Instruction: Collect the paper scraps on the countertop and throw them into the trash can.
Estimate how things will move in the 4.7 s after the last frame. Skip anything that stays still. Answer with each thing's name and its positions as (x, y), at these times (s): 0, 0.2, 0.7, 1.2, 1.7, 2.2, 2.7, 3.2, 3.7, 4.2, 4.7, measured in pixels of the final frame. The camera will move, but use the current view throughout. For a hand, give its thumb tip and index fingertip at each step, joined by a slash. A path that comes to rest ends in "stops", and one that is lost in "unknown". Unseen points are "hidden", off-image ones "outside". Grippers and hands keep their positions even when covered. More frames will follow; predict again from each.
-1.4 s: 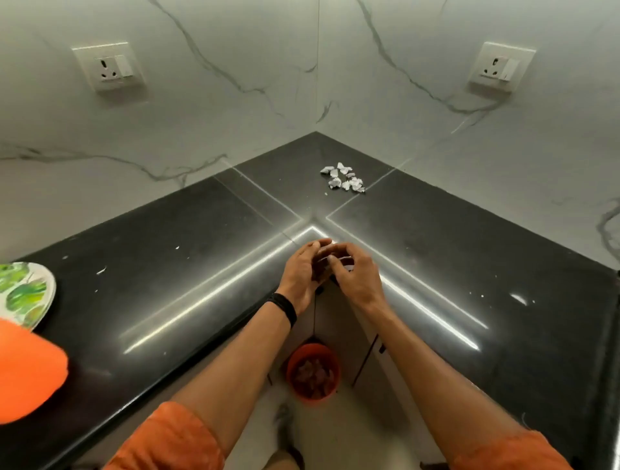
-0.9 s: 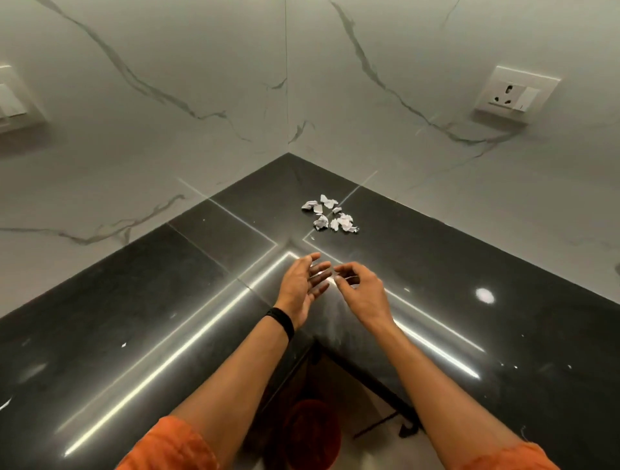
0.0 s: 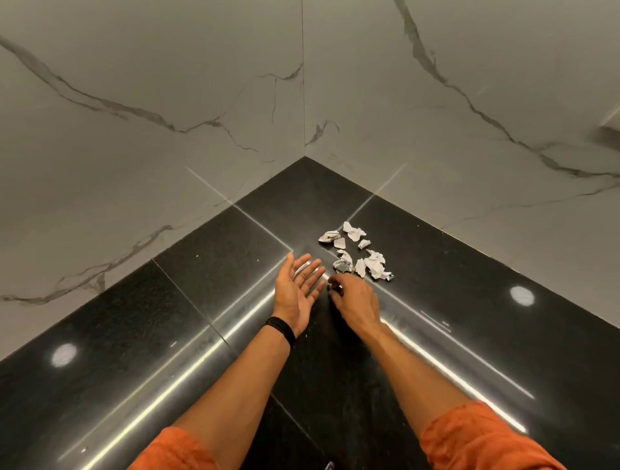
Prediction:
white crumpled paper scraps: (356, 251) (356, 251) (356, 251) (356, 251) (314, 278) (320, 281) (311, 267) (312, 269) (305, 268) (313, 261) (322, 262)
left hand: (293, 255)/(312, 258) (291, 259)/(307, 261) (302, 260)/(326, 253) (290, 255)/(309, 253) (310, 261)/(327, 258) (311, 260)/(331, 261) (303, 244)/(320, 246) (303, 246)/(320, 248) (293, 244)/(310, 246) (302, 240)/(317, 241) (310, 238)/(327, 239)
right hand: (331, 289)/(330, 283) (333, 286)/(330, 282) (337, 269)/(334, 263) (335, 270)/(336, 260) (358, 255)/(359, 243) (349, 266)/(348, 255) (341, 237)/(338, 226) (331, 246)/(330, 242) (332, 242)/(323, 232) (335, 226)/(339, 220) (321, 237)/(324, 231)

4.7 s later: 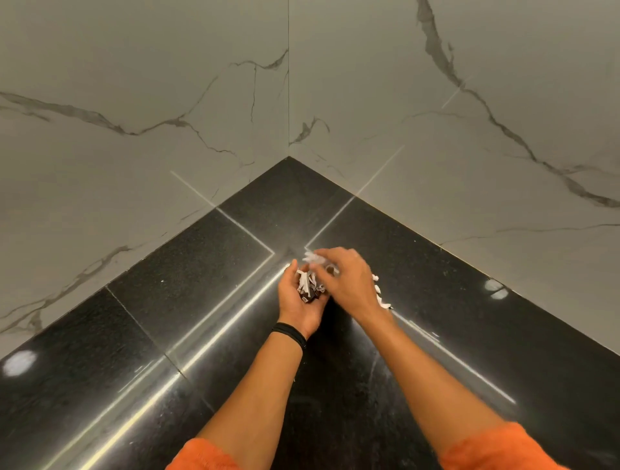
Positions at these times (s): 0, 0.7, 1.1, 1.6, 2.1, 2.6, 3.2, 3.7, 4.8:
white crumpled paper scraps: (310, 284) (317, 283) (324, 285) (328, 290) (319, 296) (328, 300) (335, 306) (338, 312) outside
left hand: (298, 263)/(318, 262) (311, 266)/(324, 264) (318, 267)/(331, 266) (320, 273)/(334, 272) (311, 281)/(325, 275) (320, 283)/(336, 281) (328, 289)/(344, 284) (329, 294)/(346, 290) outside
right hand: (311, 264)/(315, 254) (343, 261)/(341, 253) (359, 270)/(360, 259) (360, 272)/(363, 262) (359, 305)/(362, 288) (338, 308)/(339, 293) (381, 316)/(376, 310) (354, 315)/(348, 303) outside

